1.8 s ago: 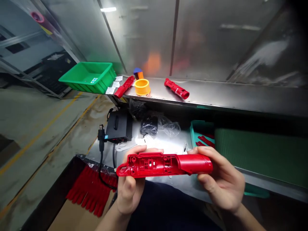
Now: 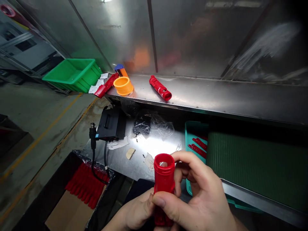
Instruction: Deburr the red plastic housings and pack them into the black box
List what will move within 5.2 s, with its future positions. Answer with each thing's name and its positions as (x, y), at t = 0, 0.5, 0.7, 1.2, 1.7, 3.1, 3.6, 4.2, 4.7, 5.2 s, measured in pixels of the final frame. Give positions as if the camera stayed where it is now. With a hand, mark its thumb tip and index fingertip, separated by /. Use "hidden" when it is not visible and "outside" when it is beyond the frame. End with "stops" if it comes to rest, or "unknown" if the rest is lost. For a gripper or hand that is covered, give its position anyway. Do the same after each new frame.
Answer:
red plastic housing: (164, 186) (113, 202) (75, 199) (74, 208) hidden hidden hidden hidden hidden hidden
red plastic housing: (197, 151) (197, 151) (197, 151) (197, 151) (197, 151) (197, 151) (191, 150) (186, 150) (134, 163) (100, 181)
left hand: (161, 196)/(175, 212) (91, 188)/(114, 180) (60, 199)/(77, 190) (72, 211)/(75, 208) unknown
right hand: (156, 192)/(164, 168) (97, 216)/(94, 203) (82, 209)/(74, 207) (77, 213)/(75, 207) (85, 211)/(88, 207) (165, 151)/(169, 148) (183, 145)/(188, 143) (188, 147)/(193, 147) (140, 159)/(138, 161) (141, 163)/(144, 162)

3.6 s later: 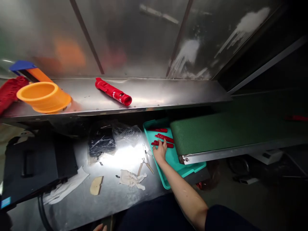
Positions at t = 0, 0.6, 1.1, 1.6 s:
red plastic housing: (163, 144) (159, 147) (110, 201) outside
right hand: (155, 144)/(158, 140) (159, 143)/(163, 141) (117, 190)/(115, 193) (118, 191)/(122, 187)

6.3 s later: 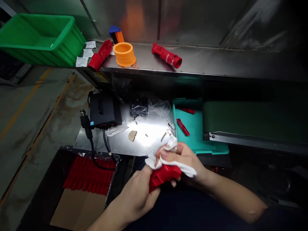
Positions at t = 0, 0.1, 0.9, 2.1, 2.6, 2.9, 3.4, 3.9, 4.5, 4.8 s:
red plastic housing: (163, 176) (154, 168) hidden (109, 147) (105, 148) (119, 149) (128, 155) (130, 146) (132, 153) (137, 164)
white cloth: (171, 158) (172, 147) (127, 176) (131, 167) (148, 137) (133, 116) (151, 136) (152, 146) stops
small white wad: hidden hidden hidden hidden hidden hidden hidden hidden (156, 122) (147, 143)
left hand: (157, 185)/(158, 169) (158, 180)/(155, 160) unknown
right hand: (162, 151)/(157, 158) (165, 140)/(159, 146) (136, 179)/(117, 168) (125, 168)/(124, 152) (146, 136)/(144, 131) (132, 118)/(127, 109) (144, 134)/(143, 133) (163, 128)/(164, 124) (155, 119)/(155, 121) (146, 146)/(140, 139)

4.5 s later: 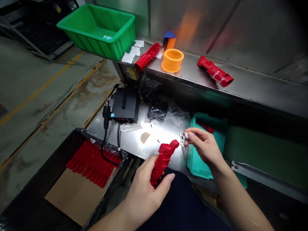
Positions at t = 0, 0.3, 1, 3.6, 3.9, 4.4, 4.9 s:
red plastic housing: (162, 164) (167, 178) (168, 185) outside (150, 150) (131, 161) (123, 148)
small white wad: (186, 135) (197, 163) (176, 166) (192, 181) (174, 149) (178, 140) (178, 140)
small black clip: (158, 141) (158, 141) (158, 141) (158, 141) (158, 141) (158, 141) (151, 143)
left hand: (172, 173)/(168, 169) (181, 184)/(174, 180) (189, 193)/(178, 175) (170, 211)/(168, 204) (149, 164)/(149, 159) (140, 156)/(138, 152) (130, 149)/(128, 139)
right hand: (187, 132)/(182, 133) (199, 169)/(194, 160) (187, 174)/(181, 174) (190, 181)/(183, 183) (172, 147)/(173, 146) (166, 146)/(168, 144) (148, 143)/(149, 145)

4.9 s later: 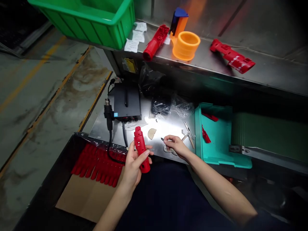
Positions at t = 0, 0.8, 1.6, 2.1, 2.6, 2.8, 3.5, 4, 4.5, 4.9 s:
red plastic housing: (141, 150) (180, 155) (190, 154) (186, 155) (185, 153) (187, 151) (200, 151) (198, 145) (195, 144) (191, 143)
small black clip: (163, 139) (194, 164) (201, 178) (197, 176) (201, 171) (203, 170) (209, 169) (213, 163) (207, 162) (198, 160)
left hand: (150, 150)/(143, 139) (195, 160)/(183, 143) (187, 152)/(190, 140) (190, 160)/(187, 141) (200, 172)/(187, 145) (204, 172)/(187, 145) (212, 172)/(202, 144) (211, 169)/(200, 141) (207, 164)/(195, 139) (203, 161)/(192, 137)
right hand: (162, 140)/(162, 142) (198, 168)/(195, 165) (211, 180)/(199, 176) (202, 179)/(199, 175) (199, 173)/(198, 162) (202, 173)/(200, 161) (210, 167)/(207, 157) (211, 165)/(215, 157) (210, 166)/(210, 156) (199, 159)/(196, 145)

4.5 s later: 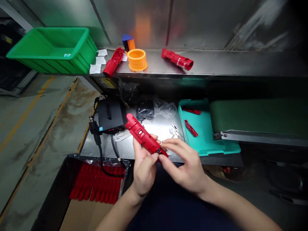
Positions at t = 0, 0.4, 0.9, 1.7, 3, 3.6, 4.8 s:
red plastic housing: (146, 138) (147, 139) (137, 150) (126, 160) (149, 156) (141, 160) (138, 154)
small black clip: (159, 151) (158, 153) (144, 161) hidden (153, 168) (144, 173) hidden
wooden-handled deburring tool: hidden hidden hidden hidden (161, 166) (152, 166) (164, 147)
left hand: (158, 154)/(147, 134) (158, 152)/(149, 134) (136, 145)/(137, 143) (127, 160)/(128, 148) (149, 144)/(155, 149) (138, 147)/(148, 151) (140, 143)/(142, 138)
right hand: (163, 155)/(160, 146) (157, 151)/(158, 140) (172, 137)/(175, 134) unknown

